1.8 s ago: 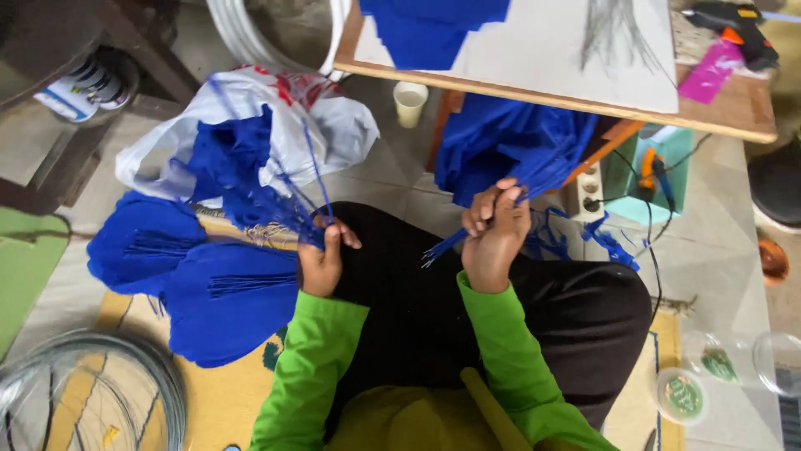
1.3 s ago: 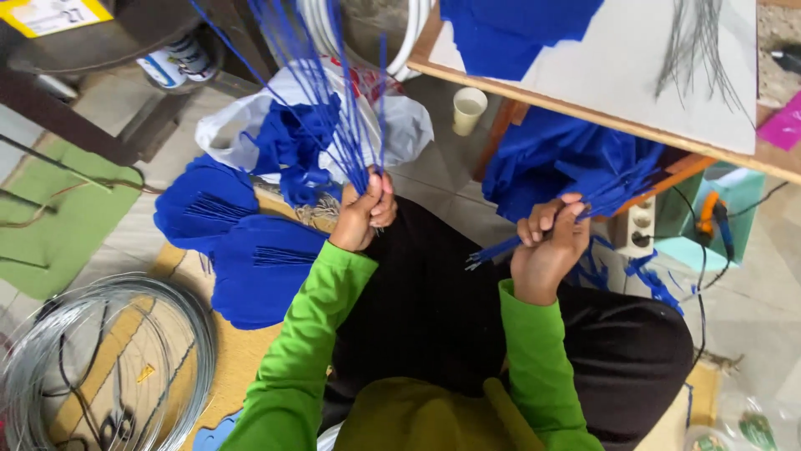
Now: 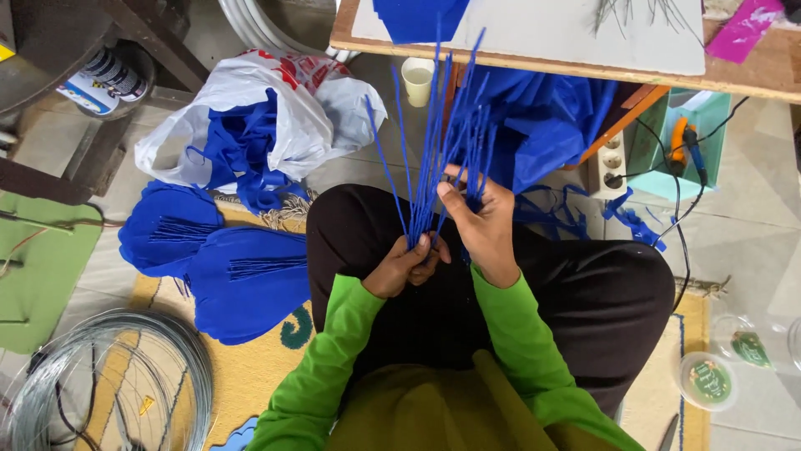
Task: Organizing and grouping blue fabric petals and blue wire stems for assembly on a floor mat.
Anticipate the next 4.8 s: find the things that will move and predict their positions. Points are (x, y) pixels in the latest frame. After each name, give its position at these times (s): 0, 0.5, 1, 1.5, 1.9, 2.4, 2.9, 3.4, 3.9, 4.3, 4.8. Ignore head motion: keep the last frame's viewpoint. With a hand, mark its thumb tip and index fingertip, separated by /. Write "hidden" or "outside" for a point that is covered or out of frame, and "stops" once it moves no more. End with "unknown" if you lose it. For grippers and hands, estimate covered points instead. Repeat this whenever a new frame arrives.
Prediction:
large bunch of blue wire stems: (423, 169) (385, 161) (371, 165) (346, 165) (198, 195) (191, 225) (285, 187) (315, 156) (305, 160) stops
small bunch of blue wire stems: (474, 169) (469, 163) (463, 178) (483, 176) (445, 153) (340, 170) (340, 145) (353, 131) (362, 137) (372, 142) (377, 146)
left hand: (421, 234)/(444, 256) (403, 223)/(429, 239) (412, 231)/(416, 233) (376, 226)/(388, 231) (272, 239)/(281, 236) (275, 241)/(296, 240) (339, 220)/(342, 203) (362, 220)/(378, 235) (357, 220)/(370, 215) (359, 222)/(378, 225) (354, 223)/(373, 233)
right hand: (437, 185)/(437, 171) (446, 179)/(437, 188) (431, 188)/(428, 200) (487, 152)/(464, 166) (450, 124)/(440, 127) (312, 170)/(312, 176) (322, 154)/(316, 179) (333, 153)/(333, 163) (365, 156)/(366, 154) (374, 162)/(381, 157) (380, 158)/(383, 151)

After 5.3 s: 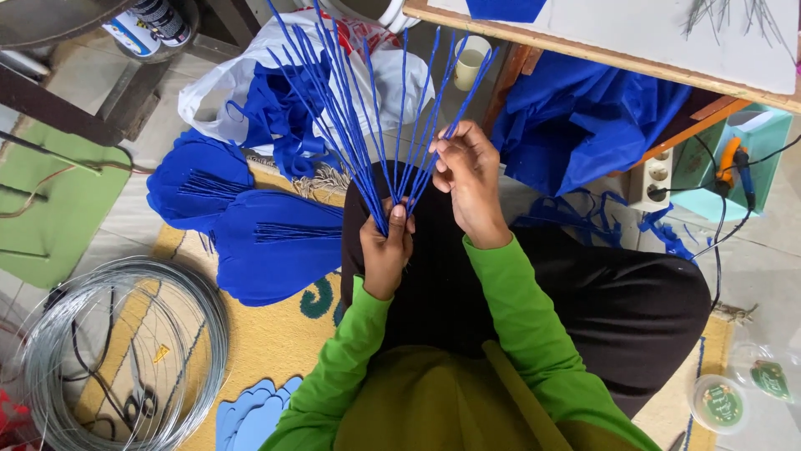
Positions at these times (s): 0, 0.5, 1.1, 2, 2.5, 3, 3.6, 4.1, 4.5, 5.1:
large bunch of blue wire stems: (352, 133) (358, 134) (356, 135) (359, 136) (378, 137) (349, 151) (116, 310) (175, 275) (220, 236) (345, 171)
small bunch of blue wire stems: (438, 132) (449, 136) (452, 138) (458, 141) (464, 146) (423, 152) (221, 200) (293, 229) (299, 230) (309, 232)
left hand: (394, 207)/(410, 204) (399, 209)/(415, 209) (399, 210)/(413, 208) (401, 212)/(417, 214) (414, 216)/(424, 237) (388, 219)/(410, 224) (199, 310)/(213, 303) (244, 293)/(263, 285) (252, 291)/(298, 278) (347, 242)/(400, 243)
right hand: (439, 142)/(443, 137) (433, 138)/(436, 131) (433, 139)/(438, 134) (438, 143)/(442, 148) (419, 152)/(425, 149) (398, 164)/(392, 174) (239, 205)/(254, 214) (317, 229)/(314, 219) (267, 226)/(272, 215) (355, 182)/(346, 179)

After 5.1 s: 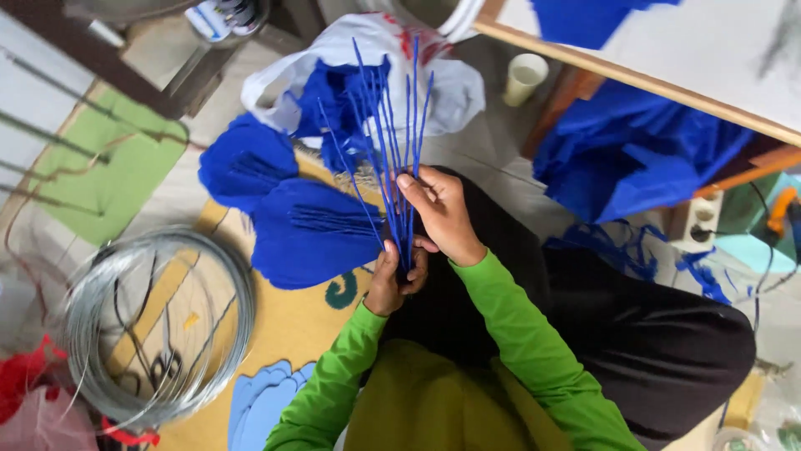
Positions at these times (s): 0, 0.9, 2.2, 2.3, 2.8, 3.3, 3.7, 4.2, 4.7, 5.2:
large bunch of blue wire stems: (392, 169) (529, 150) (434, 106) (425, 101) (432, 83) (352, 181) (207, 259) (213, 272) (250, 223) (279, 191)
single blue wire stem: hidden hidden hidden hidden hidden hidden hidden (347, 216) (305, 197) (286, 181)
left hand: (383, 239)/(433, 246) (496, 232)/(513, 230) (435, 184)/(445, 169) (438, 185)/(448, 172) (443, 185)/(432, 156) (371, 215)/(379, 205) (270, 283)/(281, 281) (275, 295)/(281, 289) (284, 252)/(292, 249) (302, 228)/(313, 227)
right hand: (402, 181)/(393, 178) (527, 166)/(515, 143) (423, 125)/(432, 149) (420, 129)/(425, 141) (438, 116)/(421, 123) (361, 171)/(352, 135) (331, 180)/(322, 185) (340, 232)/(342, 226) (295, 175)/(292, 177) (281, 168)/(283, 163)

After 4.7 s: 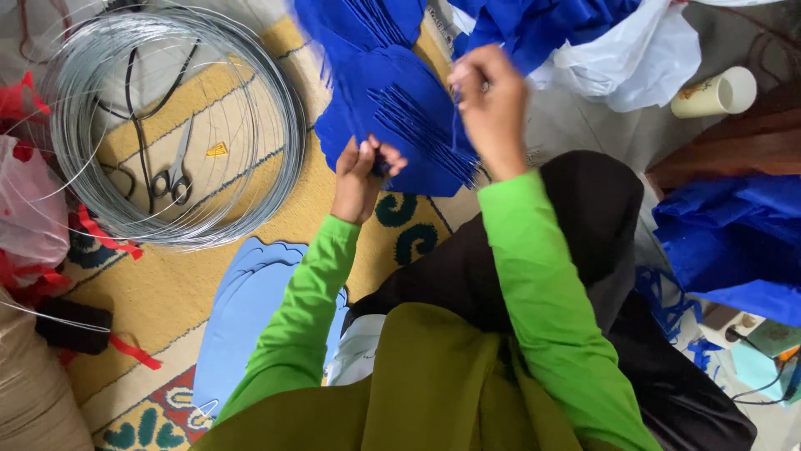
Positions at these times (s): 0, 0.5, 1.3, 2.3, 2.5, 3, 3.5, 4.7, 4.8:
large bunch of blue wire stems: (343, 81) (435, 81) (465, 50) (451, 50) (395, 46) (294, 66) (401, 44) outside outside
single blue wire stem: (454, 106) (497, 95) (503, 68) (480, 67) (483, 123) (416, 120) hidden hidden hidden
left hand: (364, 143)/(376, 145) (433, 145)/(445, 151) (453, 157)/(463, 162) (447, 162)/(460, 168) (420, 150)/(430, 156) (335, 154)/(349, 157) (408, 162)/(426, 167) outside outside
right hand: (460, 68)/(458, 71) (502, 73)/(514, 68) (486, 94)/(498, 89) (475, 108)/(480, 103) (498, 93)/(497, 94) (411, 114)/(414, 113) (459, 82)/(437, 83) outside outside

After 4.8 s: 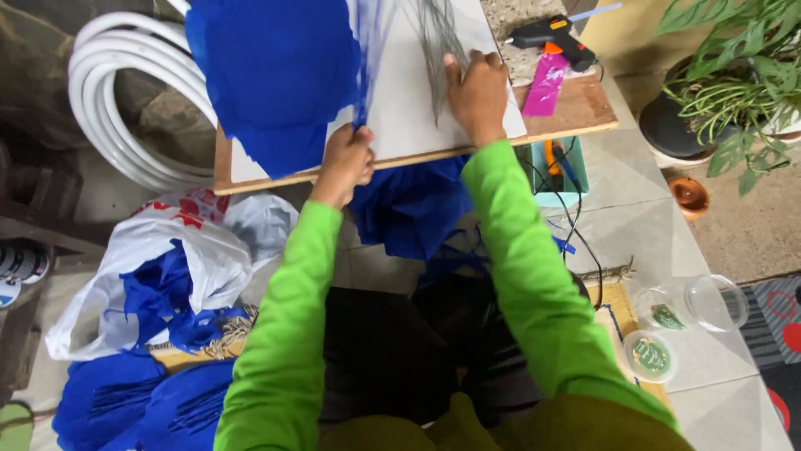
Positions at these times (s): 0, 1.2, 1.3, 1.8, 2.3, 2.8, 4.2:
bunch of thin gray wires: (437, 40) (444, 11) (458, 7) (408, 1) (440, 6) outside outside
left hand: (367, 131)/(370, 139) (367, 90)/(357, 90) (383, 40)/(373, 51) outside outside outside outside/(447, 15)
right hand: (449, 60)/(470, 57) outside outside (463, 15)/outside (413, 43)/(414, 37) outside/(421, 13) (398, 68)/(401, 62)

